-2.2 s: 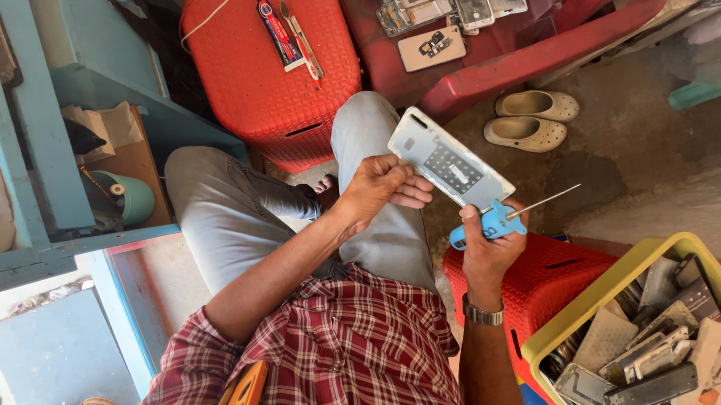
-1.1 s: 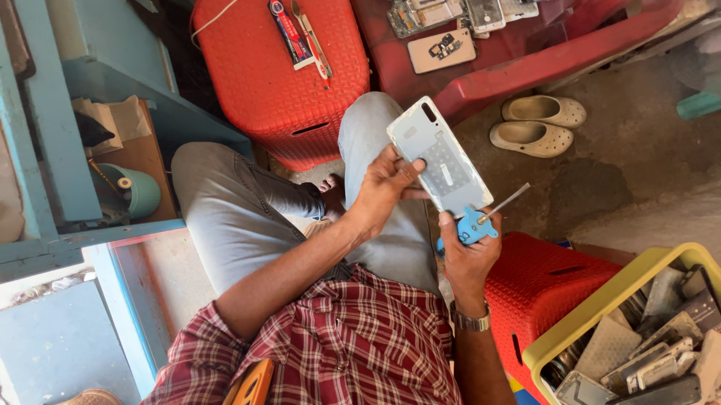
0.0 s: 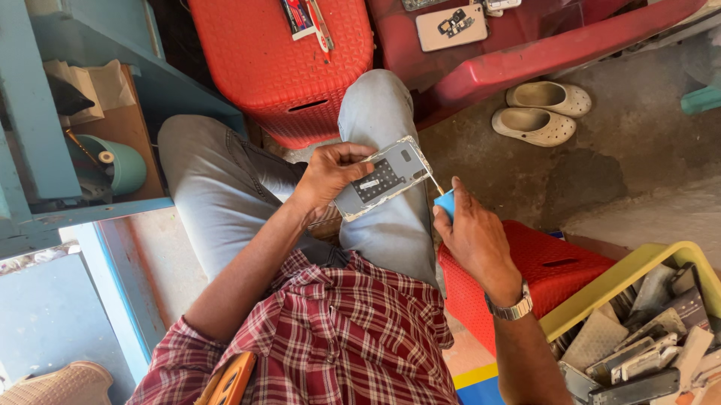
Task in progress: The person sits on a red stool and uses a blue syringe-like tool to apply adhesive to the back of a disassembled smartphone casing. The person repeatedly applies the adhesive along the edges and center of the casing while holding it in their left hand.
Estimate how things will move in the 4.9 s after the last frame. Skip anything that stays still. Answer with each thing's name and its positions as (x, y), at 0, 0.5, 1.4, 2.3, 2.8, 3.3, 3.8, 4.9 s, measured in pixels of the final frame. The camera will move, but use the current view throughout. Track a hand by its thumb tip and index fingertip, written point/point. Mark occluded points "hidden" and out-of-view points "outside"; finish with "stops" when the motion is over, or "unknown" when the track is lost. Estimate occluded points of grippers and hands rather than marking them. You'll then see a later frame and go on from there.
blue rotary tool with metal rod: (448, 204) (440, 199) (432, 199) (427, 204) (426, 204) (424, 206) (420, 209) (432, 194)
right hand: (437, 208)/(460, 177) (430, 207)/(452, 175) (422, 207)/(443, 173) (420, 212)/(438, 179) (420, 213)/(438, 178) (422, 215)/(437, 178) (417, 218)/(430, 180) (426, 205)/(443, 170)

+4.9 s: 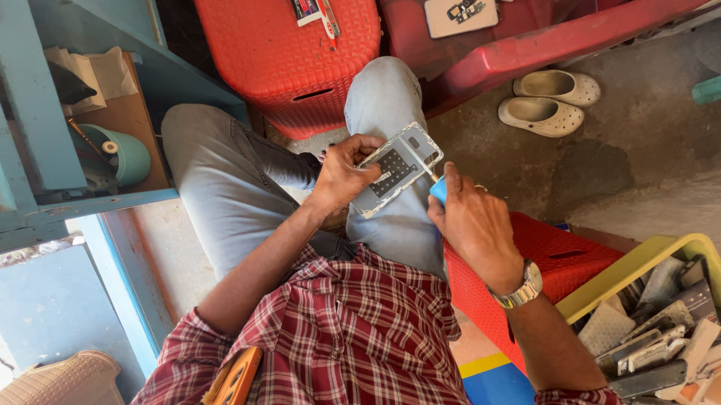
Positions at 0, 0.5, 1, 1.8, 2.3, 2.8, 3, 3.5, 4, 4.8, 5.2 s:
left hand: (377, 166)/(382, 145) (377, 166)/(383, 146) (377, 166)/(383, 147) (377, 166)/(383, 146) (377, 165)/(384, 145) (378, 167)/(383, 145) (378, 167)/(383, 141) (379, 168)/(371, 134) stops

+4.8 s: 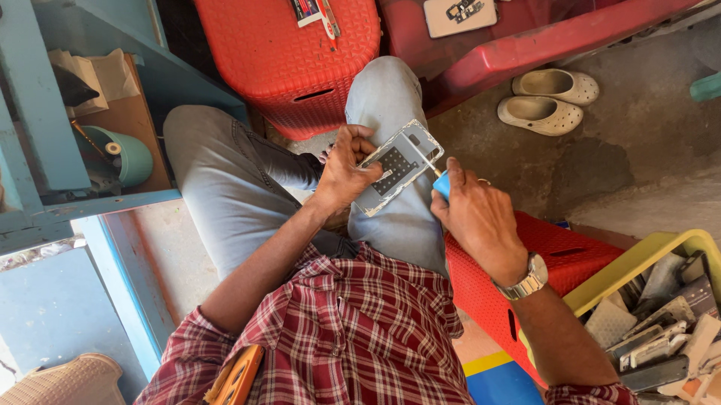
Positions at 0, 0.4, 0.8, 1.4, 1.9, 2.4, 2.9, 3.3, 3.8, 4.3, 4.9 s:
white Samsung phone back cover: (397, 168) (396, 168) (397, 167) (397, 167) (399, 167) (397, 167) (397, 166) (398, 168) (403, 140) (421, 147) (380, 143)
blue rotary tool with metal rod: (444, 185) (443, 185) (443, 184) (434, 191) (431, 197) (438, 190) (451, 177) (459, 173) (495, 199) (469, 180) (476, 190)
left hand: (378, 166)/(370, 133) (378, 165)/(370, 133) (378, 165)/(370, 133) (379, 164)/(370, 133) (379, 165)/(369, 133) (380, 165)/(370, 132) (378, 165)/(370, 133) (379, 166)/(370, 134) (387, 155)/(388, 135) (395, 163)/(376, 119) (347, 125)/(411, 120)
right hand: (437, 194)/(455, 159) (437, 195)/(454, 160) (437, 194)/(457, 159) (432, 200)/(446, 165) (429, 205)/(442, 169) (433, 199)/(448, 163) (441, 189)/(460, 155) (451, 182)/(472, 152) (468, 192)/(482, 168) (441, 168)/(460, 147) (446, 180)/(462, 158)

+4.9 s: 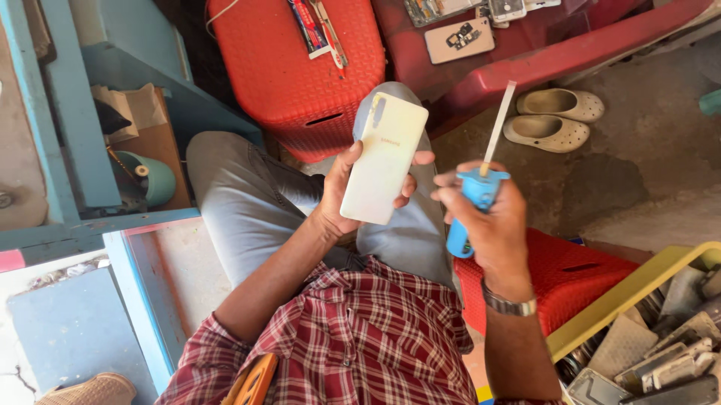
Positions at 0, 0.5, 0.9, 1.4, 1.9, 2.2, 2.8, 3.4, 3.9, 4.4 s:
white Samsung phone back cover: (383, 159) (380, 156) (381, 157) (380, 158) (379, 153) (378, 153) (383, 149) (414, 159) stops
blue rotary tool with metal rod: (475, 200) (489, 214) (484, 215) (485, 215) (487, 215) (488, 215) (460, 222) (459, 211) stops
left hand: (352, 142)/(411, 137) (343, 133)/(405, 125) (345, 133)/(405, 124) (345, 136)/(406, 127) (346, 132)/(406, 123) (347, 131)/(406, 123) (352, 137)/(406, 122) (397, 158)/(402, 143) (382, 153)/(398, 157) (374, 156)/(392, 161)
right hand: (447, 192)/(461, 171) (465, 202)/(480, 182) (457, 204)/(472, 186) (460, 206)/(475, 187) (462, 203)/(477, 185) (460, 204)/(478, 186) (430, 223)/(443, 198) (433, 206)/(445, 184) (435, 205)/(447, 183) (437, 202)/(451, 180)

